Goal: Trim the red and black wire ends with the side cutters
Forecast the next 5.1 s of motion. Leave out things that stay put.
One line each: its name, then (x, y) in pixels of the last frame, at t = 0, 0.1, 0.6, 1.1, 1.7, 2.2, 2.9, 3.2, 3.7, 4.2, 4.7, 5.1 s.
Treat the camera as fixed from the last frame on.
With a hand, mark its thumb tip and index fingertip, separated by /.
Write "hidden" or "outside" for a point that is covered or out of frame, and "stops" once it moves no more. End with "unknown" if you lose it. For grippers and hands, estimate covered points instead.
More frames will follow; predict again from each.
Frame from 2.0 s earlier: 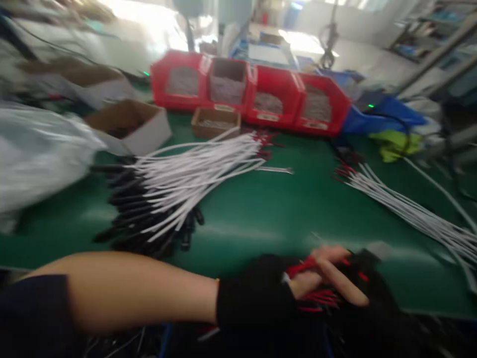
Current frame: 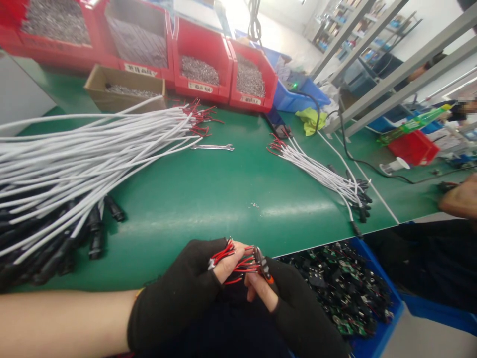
orange and black side cutters: (264, 267) (264, 268) (265, 267) (265, 267) (264, 266) (265, 266) (271, 254) (267, 262) stops
left hand: (253, 250)/(262, 279) (252, 250)/(260, 280) (249, 254)/(255, 277) (248, 252)/(261, 273) (248, 251)/(261, 271) (248, 251)/(258, 268) (247, 247)/(249, 275) (246, 251)/(245, 282) (248, 251)/(252, 285) stops
right hand: (251, 271)/(254, 297) (252, 272)/(255, 297) (253, 273)/(256, 295) (254, 272)/(257, 294) (254, 271)/(258, 294) (253, 271)/(257, 294) (256, 261)/(261, 286) (253, 266)/(257, 285) (252, 278)/(251, 270) (258, 272)/(263, 296) (257, 273)/(261, 289) (255, 270)/(262, 289)

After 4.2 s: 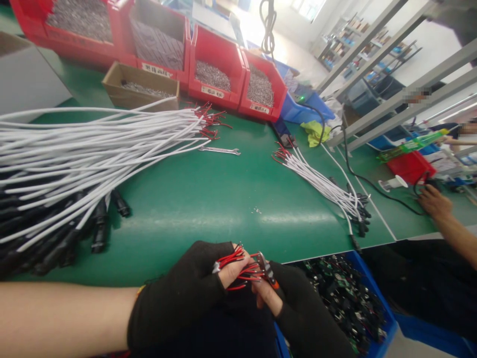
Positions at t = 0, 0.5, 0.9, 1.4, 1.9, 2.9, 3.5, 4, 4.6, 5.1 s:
orange and black side cutters: (268, 272) (269, 272) (269, 272) (268, 272) (266, 269) (280, 275) (258, 258) (257, 255) (276, 240) (286, 242)
bunch of white cables with red and black wire ends: (233, 266) (233, 266) (233, 266) (233, 267) (235, 265) (221, 259) (230, 264) (231, 261) (230, 260) (233, 267)
left hand: (252, 259)/(255, 295) (252, 259)/(253, 292) (249, 259)/(256, 293) (251, 259)/(256, 293) (253, 258)/(255, 291) (240, 237)/(237, 262) (262, 286)/(250, 271) (272, 289)/(257, 264) (259, 264)/(266, 241) (254, 258)/(258, 265)
right hand: (259, 278)/(262, 304) (258, 279)/(260, 296) (256, 276)/(261, 297) (257, 275)/(260, 300) (255, 276)/(254, 291) (249, 271)/(241, 280) (241, 273)/(238, 262) (237, 260)/(239, 241) (244, 251)/(246, 247) (248, 249)/(249, 255)

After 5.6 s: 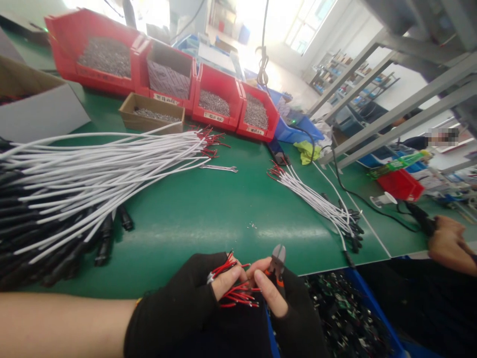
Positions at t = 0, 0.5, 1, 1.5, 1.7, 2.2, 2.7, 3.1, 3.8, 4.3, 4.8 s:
orange and black side cutters: (277, 266) (277, 262) (280, 261) (283, 264) (281, 261) (258, 286) (256, 286) (255, 285) (257, 283) stops
left hand: (243, 273)/(238, 295) (247, 272)/(241, 300) (248, 270)/(239, 300) (250, 275)/(239, 305) (245, 267)/(245, 296) (247, 269)/(248, 302) (247, 268)/(248, 296) stops
right hand: (255, 265)/(248, 274) (244, 268)/(244, 276) (250, 269)/(248, 275) (248, 269)/(249, 277) (248, 266)/(249, 273) (244, 288)/(228, 282) (247, 303)/(246, 315) (246, 297)/(247, 318) (252, 294)/(245, 283) (250, 297)/(243, 286) (246, 291)/(227, 277)

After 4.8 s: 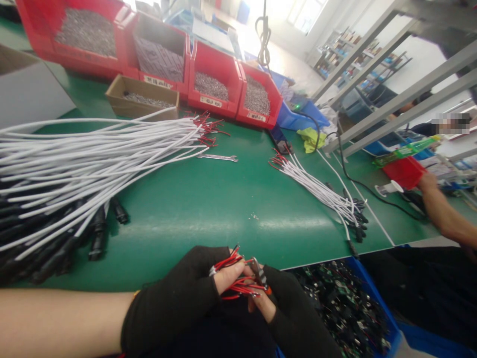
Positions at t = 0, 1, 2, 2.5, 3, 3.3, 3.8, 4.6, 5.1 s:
orange and black side cutters: (261, 275) (262, 276) (286, 258) (275, 269) (284, 260) (256, 260) (268, 245) (278, 264) (265, 277)
left hand: (250, 263)/(252, 290) (251, 266)/(254, 291) (249, 256)/(246, 282) (251, 260)/(240, 292) (237, 277)/(242, 270) (244, 288)/(238, 277) (249, 271)/(248, 269) (250, 268)/(242, 293) (248, 266)/(254, 280)
right hand: (248, 285)/(228, 270) (257, 290)/(250, 268) (257, 260)/(246, 253) (251, 270)/(246, 273) (253, 260)/(249, 262) (231, 270)/(231, 257) (240, 257)/(241, 250) (264, 268)/(250, 273) (255, 287)/(247, 267)

